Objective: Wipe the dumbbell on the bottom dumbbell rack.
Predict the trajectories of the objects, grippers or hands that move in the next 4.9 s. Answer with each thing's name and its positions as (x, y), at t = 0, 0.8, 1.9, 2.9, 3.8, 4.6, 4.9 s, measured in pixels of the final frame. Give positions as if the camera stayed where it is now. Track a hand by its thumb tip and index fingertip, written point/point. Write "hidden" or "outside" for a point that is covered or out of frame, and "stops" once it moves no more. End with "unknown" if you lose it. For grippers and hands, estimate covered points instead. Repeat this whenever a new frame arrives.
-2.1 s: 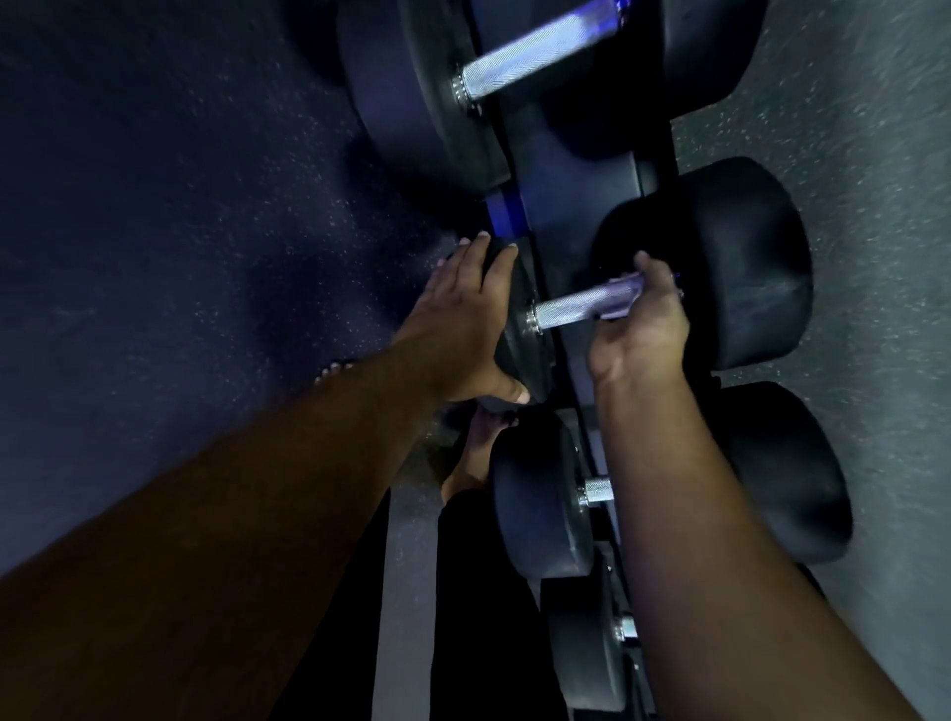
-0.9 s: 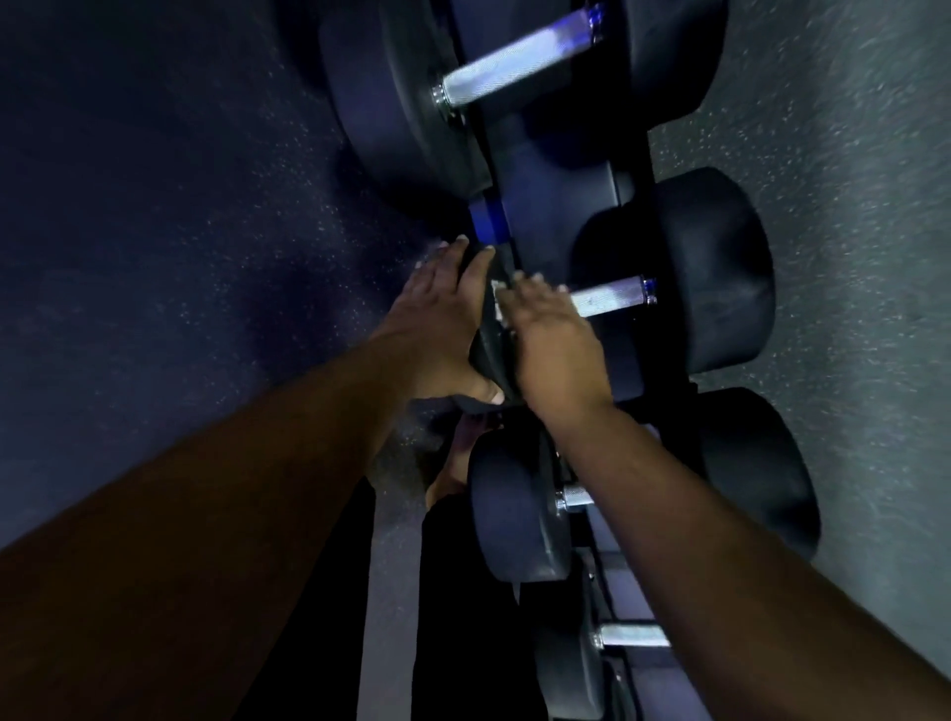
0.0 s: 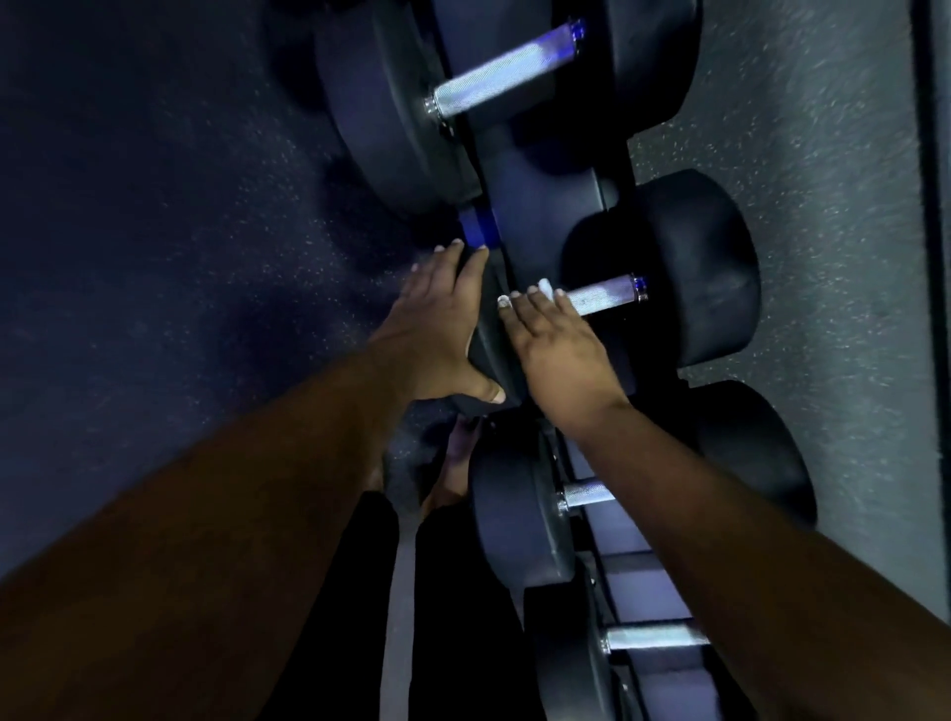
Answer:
small white wipe: (545, 290) (589, 312) (516, 331) (589, 486) (620, 473) (611, 521) (653, 489)
left hand: (504, 401)/(477, 239) (506, 397)/(481, 239) (514, 412)/(458, 299) (563, 594)/(523, 453) stops
right hand: (532, 341)/(516, 302) (586, 288)/(588, 291) (535, 375)/(516, 321) (584, 524)/(580, 477) (636, 512)/(628, 466) (616, 521)/(608, 504) (645, 488)/(630, 469)

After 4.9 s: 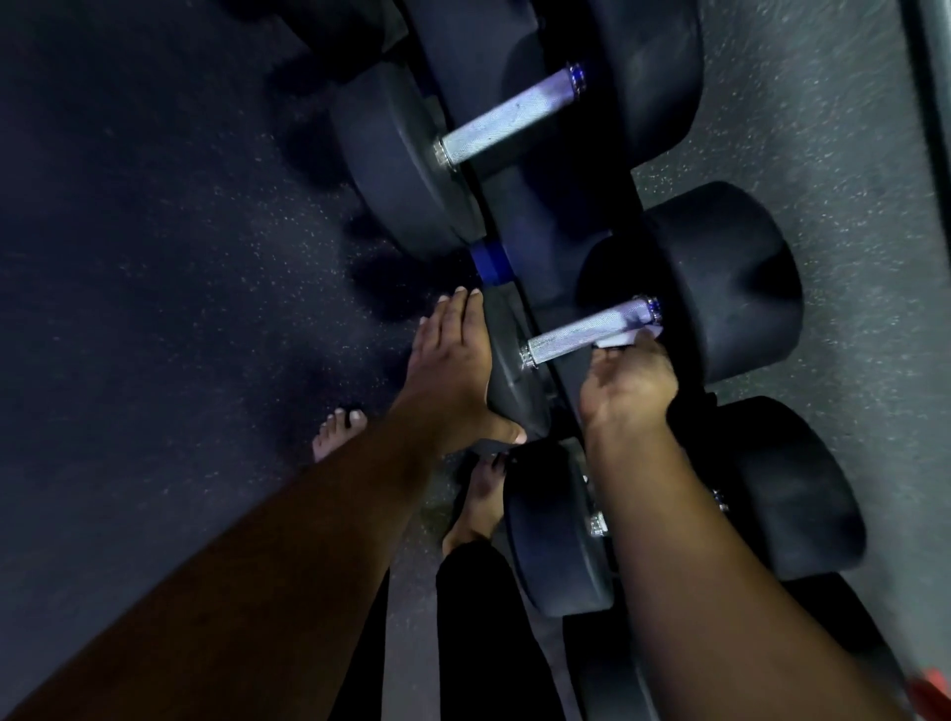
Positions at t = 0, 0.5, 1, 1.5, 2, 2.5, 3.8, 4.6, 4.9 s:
small white wipe: (627, 334) (593, 334) (573, 348) (571, 333) (545, 327) (536, 354) (584, 333) (516, 301) (535, 353)
right hand: (617, 330)/(601, 322) (583, 317)/(597, 316) (546, 327)/(555, 332) (570, 329)/(570, 316) (561, 363)/(543, 337) (566, 390)/(539, 341) (581, 323)/(571, 312) (541, 345)/(522, 300) (562, 397)/(537, 366)

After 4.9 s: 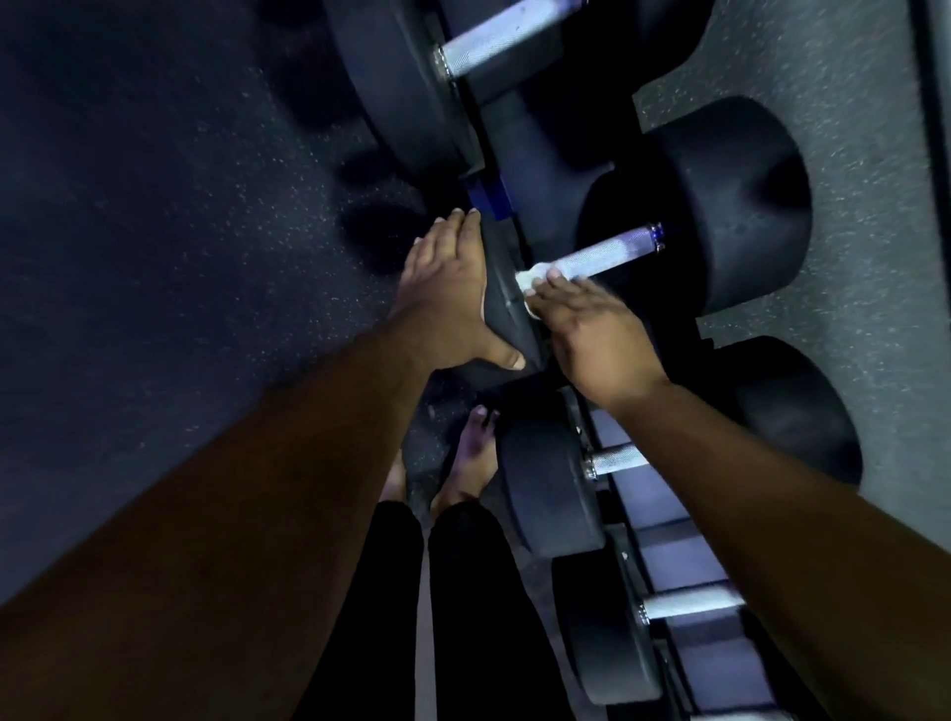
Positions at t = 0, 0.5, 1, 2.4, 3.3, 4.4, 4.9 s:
small white wipe: (533, 282) (547, 268) (618, 276) (590, 351) (589, 458) (624, 450) (634, 501)
left hand: (523, 365)/(466, 205) (524, 367)/(467, 206) (526, 367)/(467, 207) (531, 410)/(478, 300) (594, 558)/(544, 418) stops
right hand: (560, 326)/(535, 299) (549, 316)/(532, 274) (600, 287)/(614, 269) (606, 403)/(590, 346) (612, 475)/(596, 437) (625, 469)/(641, 439) (634, 530)/(629, 497)

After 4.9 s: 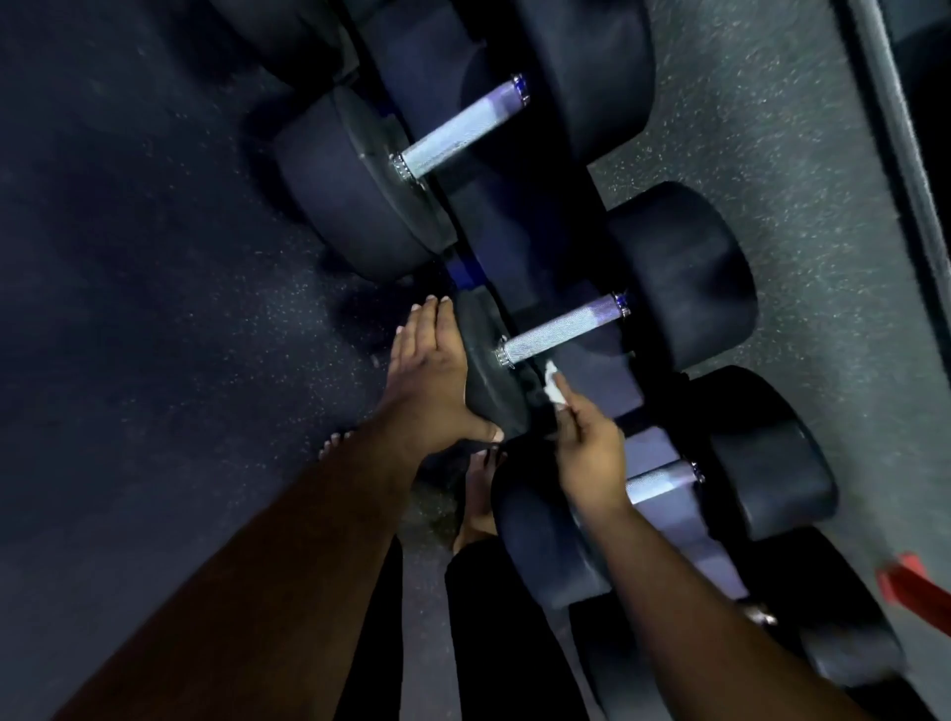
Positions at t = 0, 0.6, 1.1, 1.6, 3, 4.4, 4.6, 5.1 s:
small white wipe: (553, 384) (540, 361) (541, 357) (556, 353) (555, 318) (565, 342) (585, 335) (522, 345)
left hand: (506, 436)/(437, 293) (504, 437)/(443, 289) (507, 434)/(460, 291) (506, 439)/(480, 292) stops
right hand: (556, 412)/(549, 382) (536, 378)/(522, 351) (534, 368)/(527, 339) (549, 348)/(547, 344) (563, 361)/(559, 315) (541, 351)/(564, 319) (562, 325)/(567, 316) (519, 346)/(508, 351)

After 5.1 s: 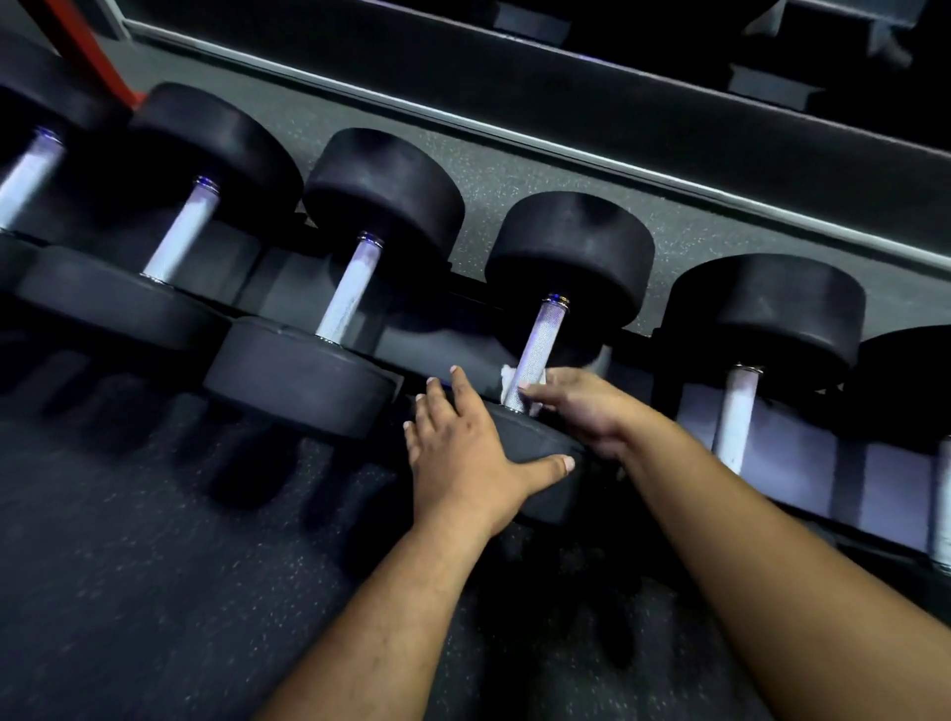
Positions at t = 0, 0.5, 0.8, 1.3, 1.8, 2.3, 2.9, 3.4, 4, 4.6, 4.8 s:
small white wipe: (517, 388) (491, 373) (525, 339) (531, 339) (553, 370) (717, 440) (732, 394) (737, 408) (732, 413) (736, 389) (744, 398)
left hand: (572, 454)/(447, 361) (573, 452)/(445, 360) (574, 454)/(446, 359) (574, 454)/(449, 360) (609, 456)/(507, 358) (870, 541)/(694, 423) (853, 549)/(693, 433) (849, 570)/(702, 441) stops
right hand: (516, 392)/(511, 401) (522, 377)/(483, 363) (576, 373)/(531, 347) (547, 380)/(527, 337) (561, 394)/(543, 376) (763, 482)/(719, 472) (779, 447)/(737, 402) (779, 464)/(723, 422) (788, 460)/(731, 426) (757, 457)/(729, 405) (741, 448)/(741, 394)

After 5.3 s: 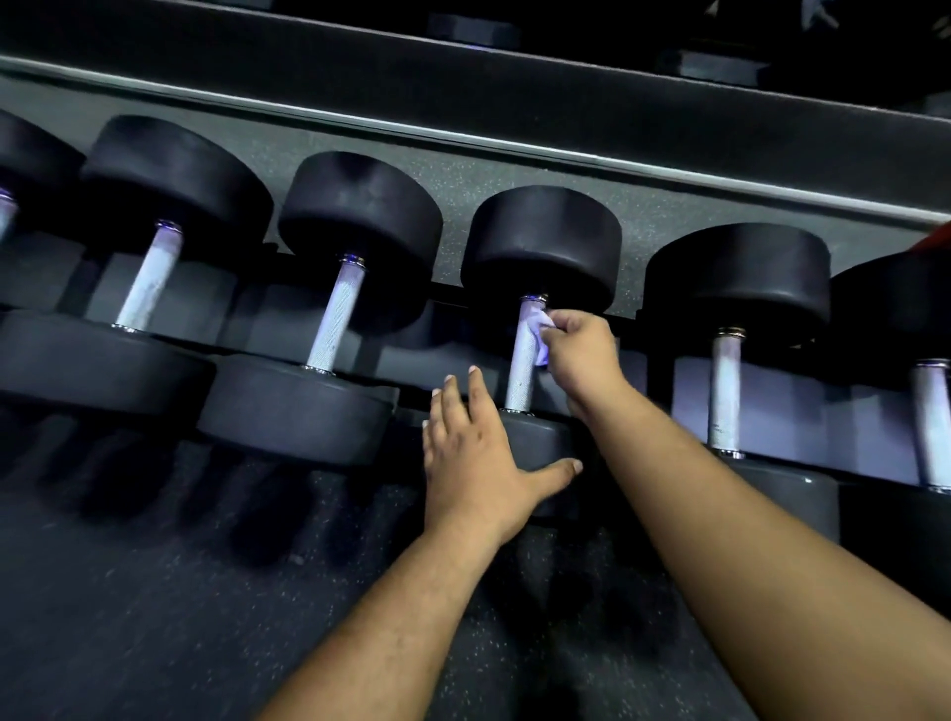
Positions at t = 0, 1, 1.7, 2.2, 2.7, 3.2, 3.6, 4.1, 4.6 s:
small white wipe: (539, 334) (543, 353) (520, 332) (527, 317) (542, 355) (523, 351) (544, 337) (515, 335) (507, 391)
right hand: (540, 325)/(529, 341) (548, 376)/(534, 376) (537, 380)/(502, 371) (531, 373)/(518, 368) (548, 374)/(526, 370) (522, 332)/(514, 339) (555, 347)/(544, 340) (555, 373)/(523, 356) (540, 405)/(500, 405)

